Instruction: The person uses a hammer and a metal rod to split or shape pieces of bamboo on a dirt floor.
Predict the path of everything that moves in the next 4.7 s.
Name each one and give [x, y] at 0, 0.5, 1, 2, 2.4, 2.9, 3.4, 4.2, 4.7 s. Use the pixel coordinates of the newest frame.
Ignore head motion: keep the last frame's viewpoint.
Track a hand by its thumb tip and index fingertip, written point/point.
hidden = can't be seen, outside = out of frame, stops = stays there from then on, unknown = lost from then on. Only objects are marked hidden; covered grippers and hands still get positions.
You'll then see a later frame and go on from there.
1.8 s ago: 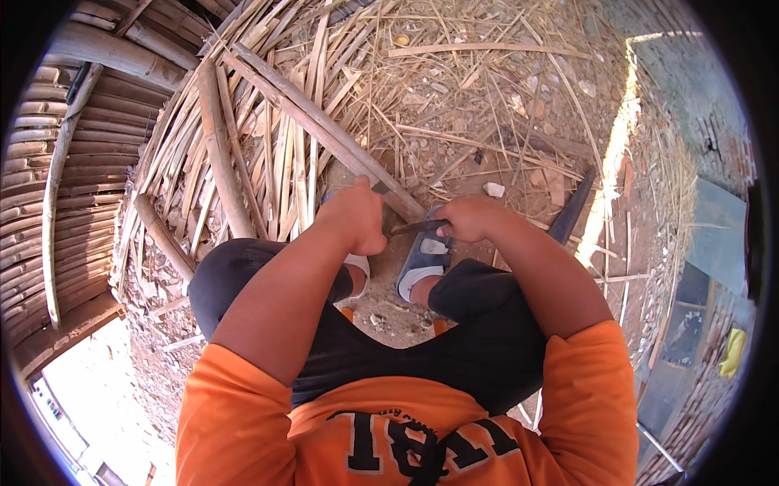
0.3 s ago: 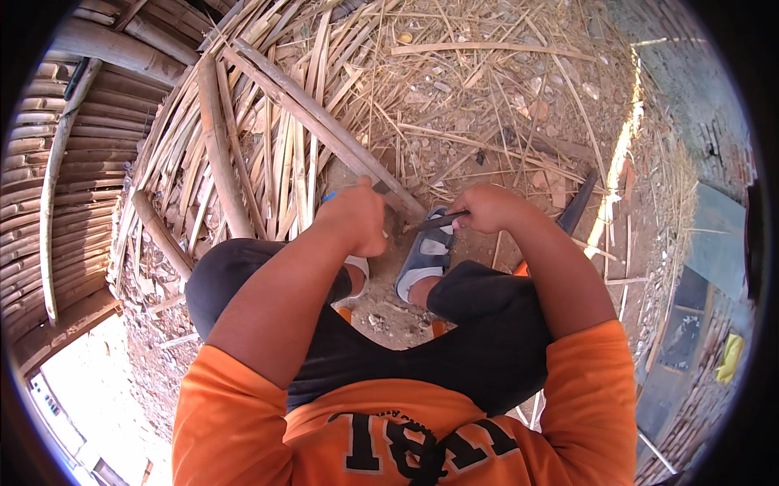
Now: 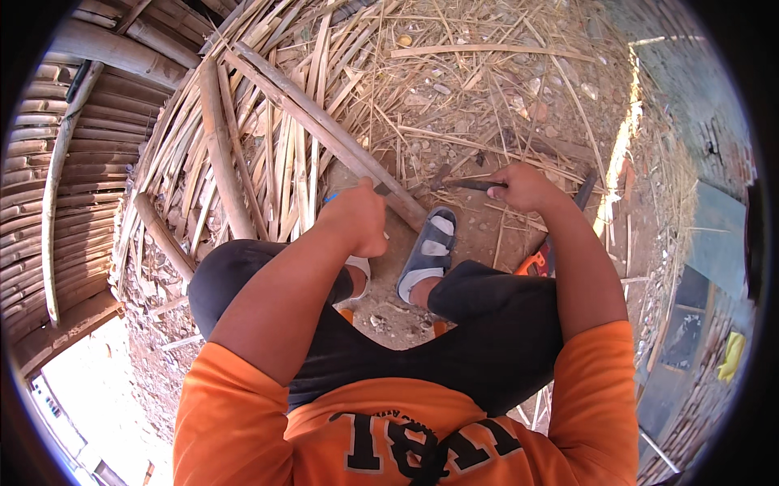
dark-handled hammer: [469, 185] [453, 211] [446, 214] [497, 158] [447, 218] [448, 226] [494, 151] [507, 155] [502, 176]
right hand: [492, 195]/[493, 187] [478, 211]/[477, 204] [471, 210]/[469, 200] [507, 177]/[509, 171] [469, 224]/[468, 214] [465, 234]/[473, 224] [490, 173]/[500, 174] [502, 170]/[510, 172] [428, 200]/[420, 192]

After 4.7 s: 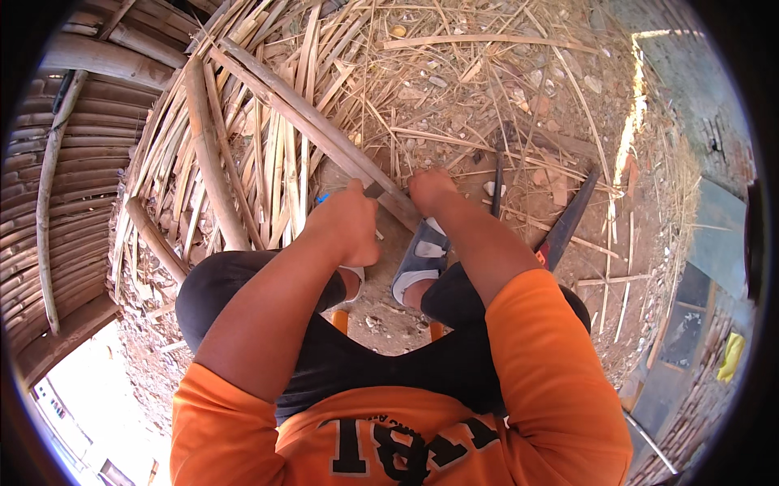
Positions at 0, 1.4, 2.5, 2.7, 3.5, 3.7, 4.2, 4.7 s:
left hand: [362, 245]/[358, 224] [353, 256]/[350, 229] [351, 255]/[350, 231] [352, 257]/[349, 232] [349, 262]/[345, 237] stops
right hand: [421, 198]/[413, 189] [419, 190]/[419, 188] [417, 206]/[418, 201] [411, 205]/[415, 202] [417, 202]/[417, 199] [417, 179]/[412, 175] [423, 193]/[419, 189] [407, 204]/[409, 199]

